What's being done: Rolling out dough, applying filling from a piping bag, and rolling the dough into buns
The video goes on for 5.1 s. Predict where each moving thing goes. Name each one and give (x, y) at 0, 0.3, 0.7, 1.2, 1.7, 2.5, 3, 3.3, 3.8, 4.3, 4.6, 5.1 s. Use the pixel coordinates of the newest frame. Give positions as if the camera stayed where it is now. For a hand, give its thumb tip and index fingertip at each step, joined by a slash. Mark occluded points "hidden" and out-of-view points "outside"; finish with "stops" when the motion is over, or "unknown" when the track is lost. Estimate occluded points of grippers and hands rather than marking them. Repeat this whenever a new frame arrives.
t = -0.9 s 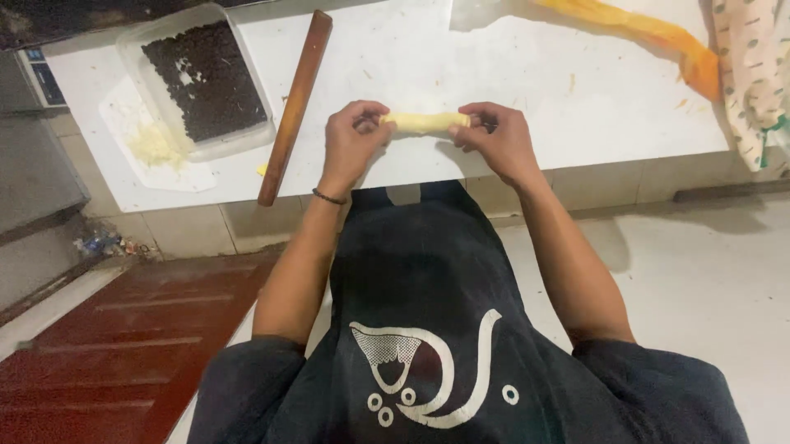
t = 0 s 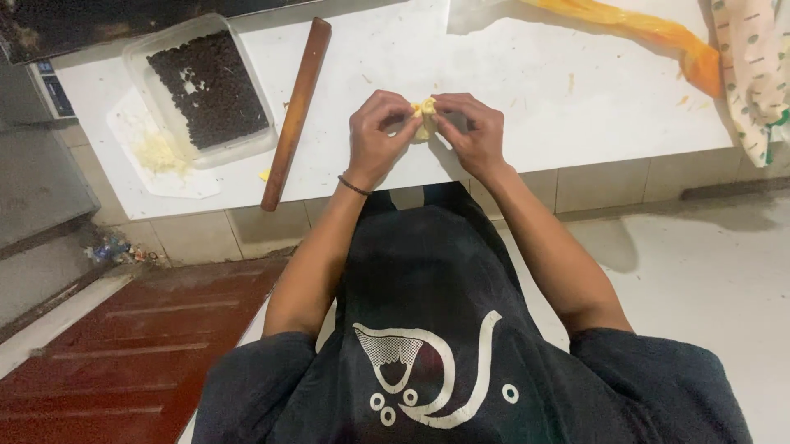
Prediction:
pale yellow rolled dough piece: (423, 121) (422, 123) (417, 130) (422, 117) (418, 118) (423, 119) (426, 112) (425, 123) (429, 141) (431, 145) (431, 149) (433, 151)
left hand: (426, 117)/(413, 112) (425, 120)/(415, 111) (419, 119)/(419, 117) (426, 107)/(425, 91) (416, 92)/(418, 96) (422, 101)/(423, 97) (416, 95)/(418, 99) (417, 109)/(418, 109) (428, 157)/(417, 147) (427, 161)/(425, 164) (433, 164)/(427, 164) (432, 167)/(426, 169)
right hand: (430, 114)/(434, 106) (430, 112)/(423, 104) (424, 123)/(417, 101) (423, 109)/(456, 61) (422, 106)/(433, 59) (427, 100)/(425, 62) (427, 106)/(449, 41) (426, 119)/(419, 104) (437, 156)/(420, 124) (436, 163)/(439, 159) (436, 163)/(444, 165) (433, 167)/(440, 166)

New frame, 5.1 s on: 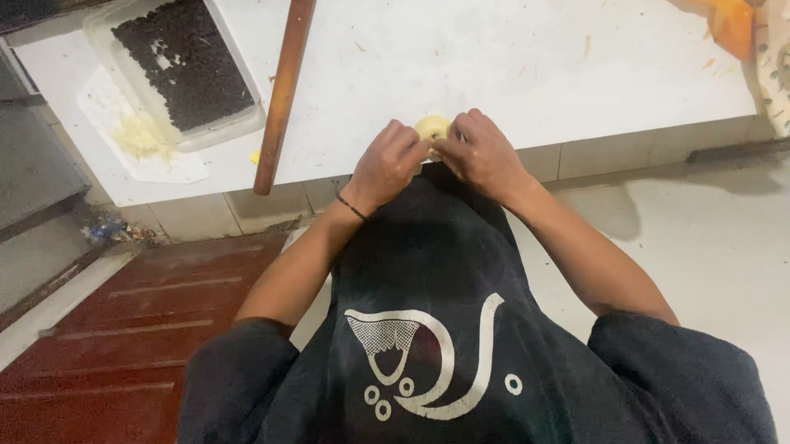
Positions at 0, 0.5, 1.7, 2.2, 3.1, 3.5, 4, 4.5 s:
pale yellow rolled dough piece: (433, 131) (435, 106) (433, 99) (430, 107) (431, 112) outside outside outside
left hand: (432, 149)/(426, 150) (420, 123)/(418, 130) (420, 119)/(420, 119) (415, 132)/(414, 122) (417, 123)/(427, 94) outside outside outside
right hand: (434, 147)/(441, 146) (439, 138)/(444, 127) (431, 126)/(436, 123) (428, 134)/(429, 127) (424, 131)/(445, 72) outside outside outside

